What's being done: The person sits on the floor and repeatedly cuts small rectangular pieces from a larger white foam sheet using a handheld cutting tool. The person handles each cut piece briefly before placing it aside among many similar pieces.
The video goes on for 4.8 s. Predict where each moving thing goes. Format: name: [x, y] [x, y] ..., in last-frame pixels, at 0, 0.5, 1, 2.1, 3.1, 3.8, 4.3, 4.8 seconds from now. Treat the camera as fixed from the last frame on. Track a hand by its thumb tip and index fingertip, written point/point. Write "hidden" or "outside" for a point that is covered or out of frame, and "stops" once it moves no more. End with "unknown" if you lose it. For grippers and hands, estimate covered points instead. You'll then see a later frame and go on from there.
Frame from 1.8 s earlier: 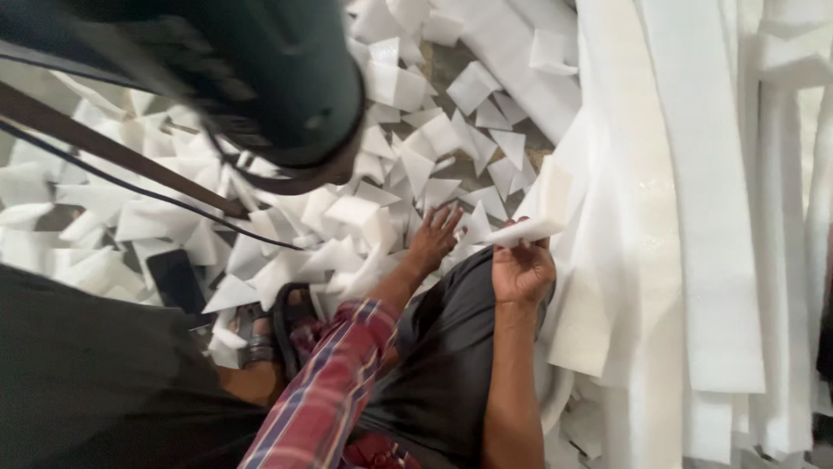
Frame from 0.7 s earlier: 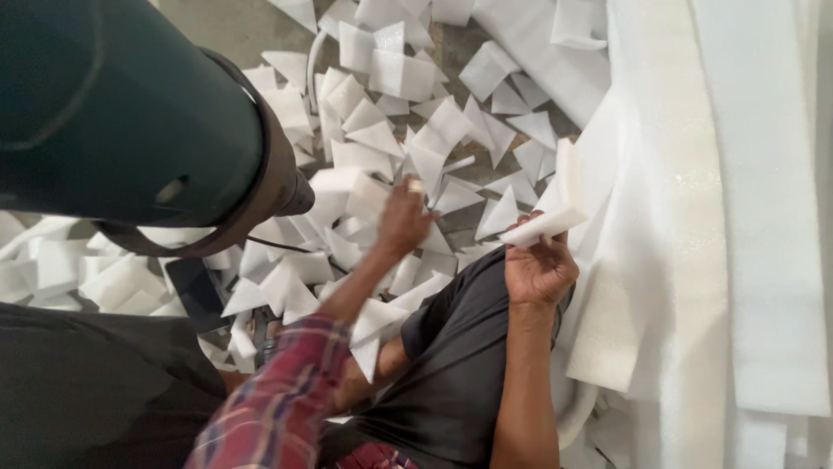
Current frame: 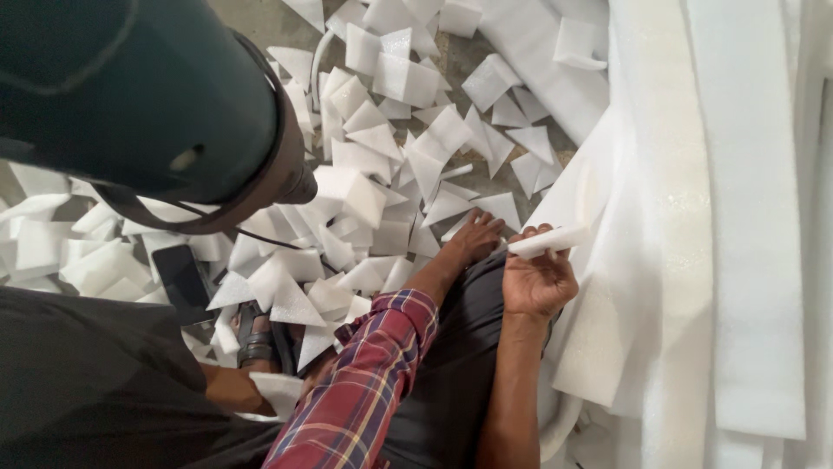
folded white foam corner piece: [562, 224] [583, 227] [577, 232] [567, 233] [531, 95] [468, 180] [549, 93] [535, 140]
flat white foam rectangle: hidden hidden hidden hidden hidden hidden [396, 359] [350, 319]
left hand: [496, 244]/[494, 242] [500, 254]/[498, 254] [373, 306]/[373, 293] [414, 252]/[398, 202] [406, 313]/[406, 303] [396, 343]/[388, 330] [403, 371]/[403, 354] [380, 324]/[378, 328]
right hand: [554, 252]/[560, 230] [572, 250]/[579, 233] [580, 249]/[575, 228] [564, 254]/[561, 226] [539, 133]/[533, 127] [474, 218]/[482, 210] [537, 127]/[544, 117] [530, 173]/[549, 159]

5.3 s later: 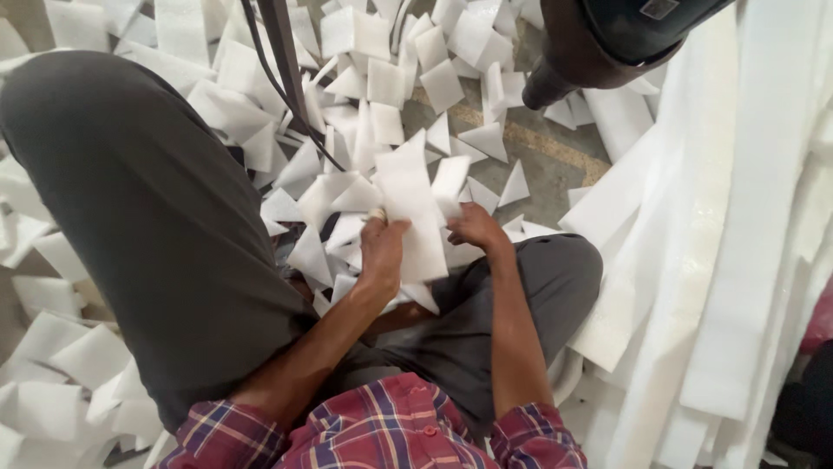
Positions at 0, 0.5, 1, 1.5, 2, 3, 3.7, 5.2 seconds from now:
folded white foam corner piece: [450, 185] [491, 196] [587, 166] [502, 182] [485, 200] [514, 202] [530, 194] [520, 250]
flat white foam rectangle: [411, 215] [439, 210] [533, 177] [523, 147] stops
left hand: [405, 221]/[404, 222] [428, 210]/[421, 212] [443, 254]/[442, 245] [427, 241]/[421, 236] [414, 219]/[418, 212] [437, 264]/[443, 258] [421, 208]/[416, 201] [482, 251]/[495, 205]
right hand: [445, 225]/[445, 224] [486, 211]/[478, 191] [547, 171]/[560, 165] [486, 196]/[493, 193] [476, 200]/[476, 194] [509, 199]/[513, 191] [528, 197]/[536, 185] [521, 260]/[561, 227]

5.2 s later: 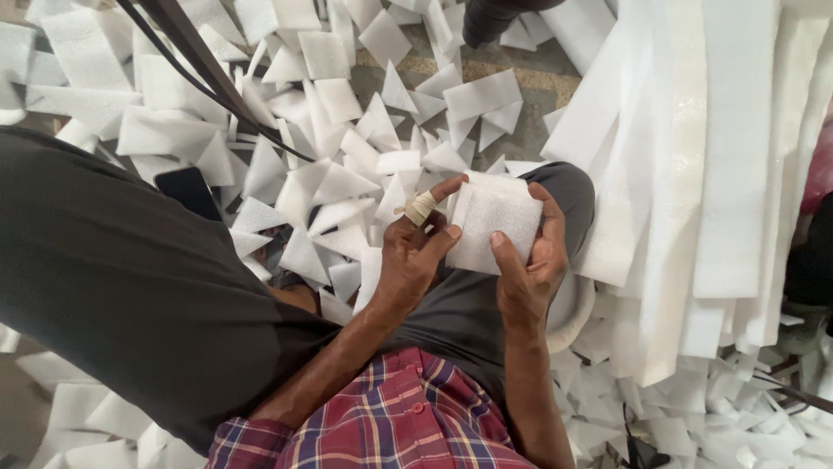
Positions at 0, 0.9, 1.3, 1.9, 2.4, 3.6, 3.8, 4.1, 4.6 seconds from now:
folded white foam corner piece: [496, 224] [483, 211] [482, 195] [510, 94] [498, 183] [551, 226] [543, 217] [526, 207] [526, 233]
left hand: [458, 235]/[458, 183] [418, 217]/[435, 167] [374, 214]/[431, 143] [383, 68]/outside [438, 182]/[448, 132] [492, 241]/[493, 164] [485, 220]/[491, 179] [479, 207]/[470, 161] [493, 232]/[493, 165]
right hand: [498, 235]/[533, 188] [476, 222]/[511, 170] [478, 205]/[505, 153] [501, 84]/[528, 34] [480, 186]/[519, 135] [552, 251]/[600, 191] [547, 249]/[592, 199] [525, 257]/[527, 242] [534, 232]/[557, 198]

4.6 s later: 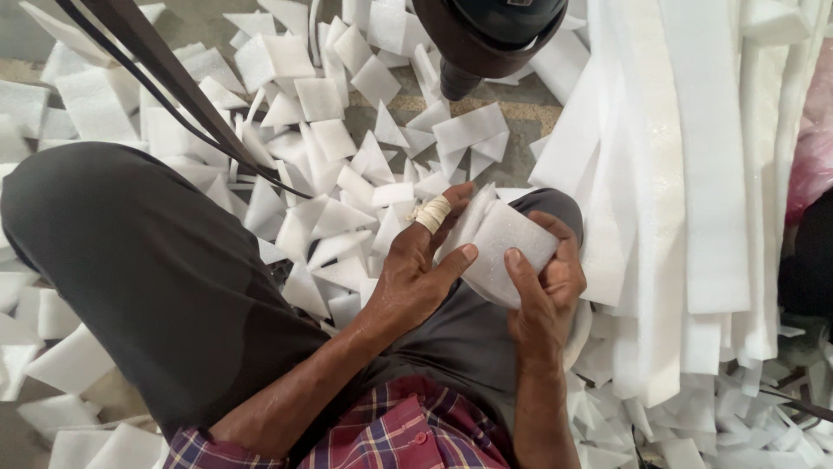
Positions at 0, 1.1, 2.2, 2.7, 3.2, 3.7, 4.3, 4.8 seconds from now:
folded white foam corner piece: [505, 250] [477, 217] [477, 215] [479, 227] [467, 260] [439, 202] [423, 83] [507, 208]
left hand: [472, 251]/[468, 188] [394, 211]/[428, 165] [475, 252]/[451, 169] [476, 263]/[459, 188] [460, 253]/[452, 219] [380, 189]/[396, 195] [381, 148]/[362, 84] [462, 229]/[466, 196]
right hand: [513, 249]/[534, 215] [486, 197]/[485, 169] [486, 191]/[488, 174] [486, 204]/[490, 186] [522, 235]/[506, 193] [477, 207]/[480, 177] [483, 109]/[492, 70] [537, 239]/[565, 208]

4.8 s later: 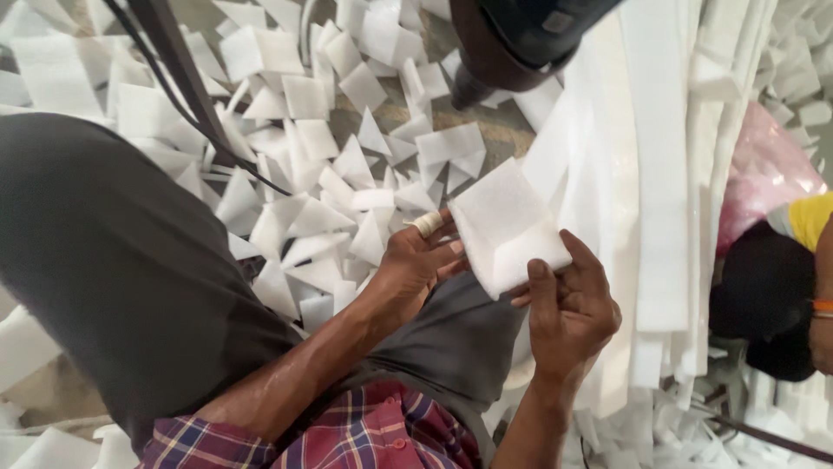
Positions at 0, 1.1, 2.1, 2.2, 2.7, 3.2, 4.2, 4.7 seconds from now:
folded white foam corner piece: [508, 228] [520, 245] hidden hidden hidden hidden hidden hidden
folded white foam corner piece: hidden hidden hidden hidden hidden hidden [405, 246] [450, 272]
white foam triangle: hidden [359, 254] [358, 236] [340, 249] [308, 252] [231, 259] [398, 264] [421, 241]
left hand: [463, 243]/[464, 213] [432, 376]/[421, 359] [402, 335]/[372, 321] [370, 283]/[313, 236] [364, 277]/[337, 256] [249, 270]/[270, 241] [382, 269]/[398, 267] [381, 258]/[382, 237]
right hand: [537, 257]/[563, 232] [556, 204]/[533, 191] [368, 242]/[389, 232] [365, 256]/[376, 245] [377, 297]/[364, 274] [266, 221]/[263, 222] [418, 278]/[429, 244] [459, 285]/[477, 243]

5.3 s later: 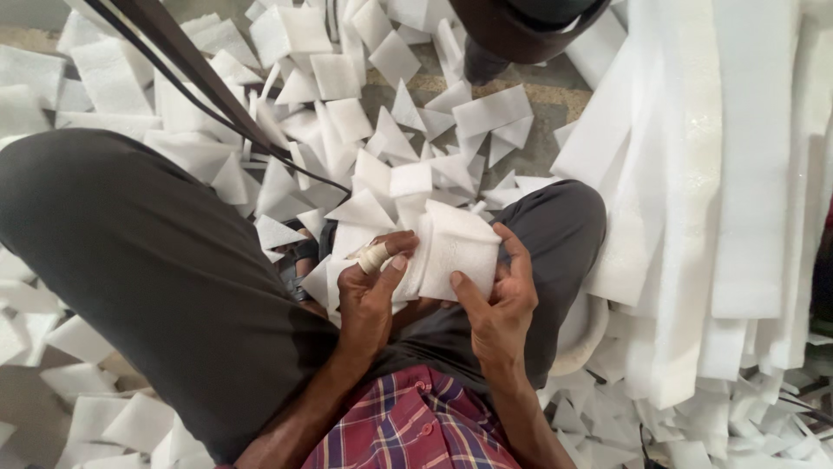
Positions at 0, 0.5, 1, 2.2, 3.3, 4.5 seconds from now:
folded white foam corner piece: [458, 251] [450, 260] [454, 254] [491, 234] [446, 238] [454, 240]
white foam triangle: [409, 261] [401, 257] [411, 241] [407, 246] [405, 242] [417, 236]
left hand: [409, 266]/[415, 244] [412, 263]/[406, 244] [412, 264]/[407, 249] [387, 245]/[397, 241] [415, 256]/[406, 213] [419, 250]/[416, 199]
right hand: [458, 273]/[497, 226] [449, 280]/[488, 228] [479, 261]/[481, 237] [501, 245]/[513, 210] [446, 257]/[477, 212] [442, 262]/[482, 214]

